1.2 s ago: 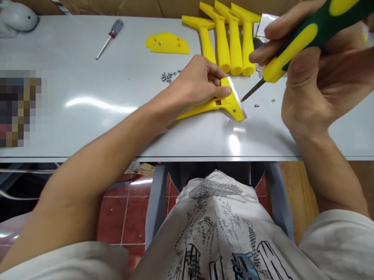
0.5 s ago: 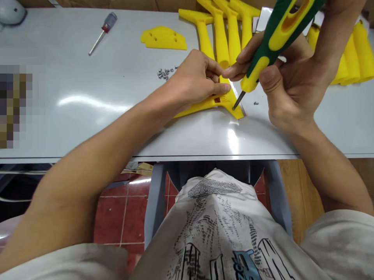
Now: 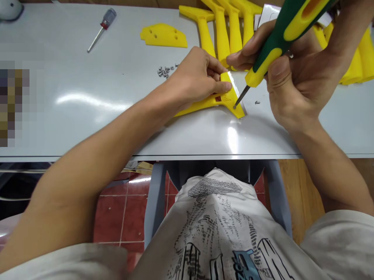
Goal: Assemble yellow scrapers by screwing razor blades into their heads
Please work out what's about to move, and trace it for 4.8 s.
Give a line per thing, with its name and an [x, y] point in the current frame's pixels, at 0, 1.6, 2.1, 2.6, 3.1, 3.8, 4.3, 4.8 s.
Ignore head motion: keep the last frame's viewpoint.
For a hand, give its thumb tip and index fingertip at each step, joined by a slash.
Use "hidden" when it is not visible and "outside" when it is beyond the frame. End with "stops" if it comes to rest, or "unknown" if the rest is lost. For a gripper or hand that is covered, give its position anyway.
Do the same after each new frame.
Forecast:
green and yellow screwdriver: [279, 40] [278, 48] [279, 52] [280, 54] outside [279, 80] [287, 85] [287, 85]
small metal screw: [257, 102] [257, 102] [257, 102] [257, 102] [257, 102] [257, 102] [258, 84] [239, 84]
left hand: [236, 95]/[228, 79] [241, 95]/[225, 87] [240, 98]/[228, 80] [234, 93]/[226, 82] [233, 87]/[235, 79] [239, 78]/[232, 72] [252, 69]/[233, 70] [259, 77]/[240, 76]
right hand: [274, 60]/outside [245, 86]/[242, 59] unknown

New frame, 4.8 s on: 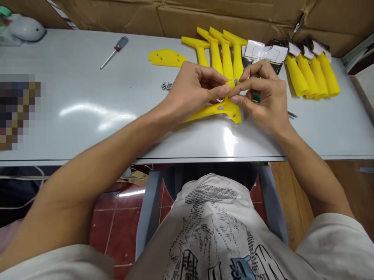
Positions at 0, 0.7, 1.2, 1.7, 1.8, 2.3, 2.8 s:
yellow scraper with razor blade: [216, 110] [219, 110] [226, 112] [200, 92] [195, 88] [193, 88] [191, 86]
small metal nut: [261, 108] [261, 108] [252, 100] [238, 85] [236, 92] [229, 98] [230, 100]
left hand: [244, 92]/[230, 91] [231, 103]/[229, 92] [240, 110]/[232, 98] unknown
right hand: [226, 93]/[228, 96] [255, 95]/[257, 90] [261, 110]/[258, 113] [236, 83]/[237, 92] [235, 86]/[233, 97] [227, 100]/[227, 104] [227, 100]/[227, 103]

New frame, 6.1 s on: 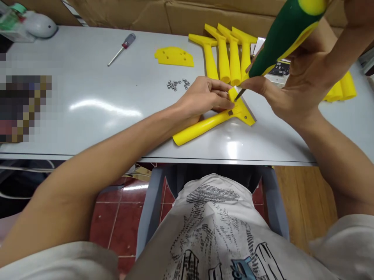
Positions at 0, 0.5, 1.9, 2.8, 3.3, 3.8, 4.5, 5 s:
green and yellow screwdriver: [275, 45] [278, 52] [287, 51] [274, 54] [280, 50] [288, 51] [275, 57] [279, 57]
right hand: [245, 73]/[258, 20] [280, 61]/outside [277, 55]/[302, 13] [282, 66]/outside [236, 70]/[296, 34] [308, 38]/outside [286, 67]/outside unknown

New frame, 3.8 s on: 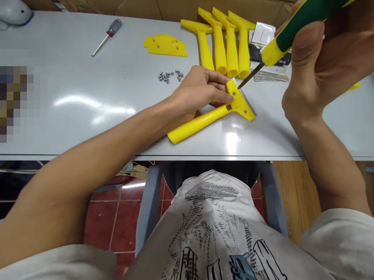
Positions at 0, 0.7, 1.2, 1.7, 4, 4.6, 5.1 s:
green and yellow screwdriver: [290, 33] [275, 39] [280, 38] [285, 38] [276, 44] [272, 39] [293, 36]
right hand: [313, 17]/outside [288, 51]/outside unknown

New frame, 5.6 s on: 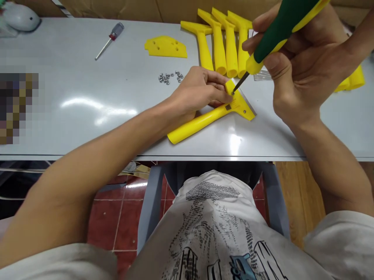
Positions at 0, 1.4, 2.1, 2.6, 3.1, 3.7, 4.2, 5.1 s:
green and yellow screwdriver: [273, 39] [269, 41] [275, 39] [279, 38] [276, 38] [279, 40] [280, 42] [282, 45]
small metal screw: [233, 93] [233, 95] [233, 94] [234, 93] [233, 93] [234, 94] [236, 99] [237, 105]
left hand: [235, 102]/[231, 89] [233, 103]/[231, 89] [235, 106]/[231, 89] [236, 101]/[236, 91] [234, 102]/[232, 93] [236, 105]/[234, 93] [234, 103]/[231, 103] [223, 111]/[234, 115]
right hand: [283, 56]/outside [276, 49]/outside unknown

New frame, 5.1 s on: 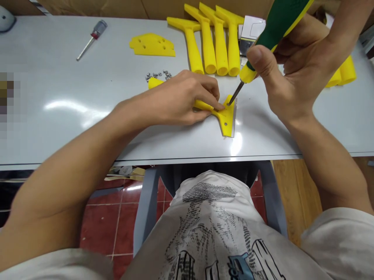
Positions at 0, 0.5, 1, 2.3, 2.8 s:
green and yellow screwdriver: [269, 39] [265, 41] [265, 40] hidden [262, 42]
right hand: [254, 34]/outside [268, 65]/outside [277, 62]/outside unknown

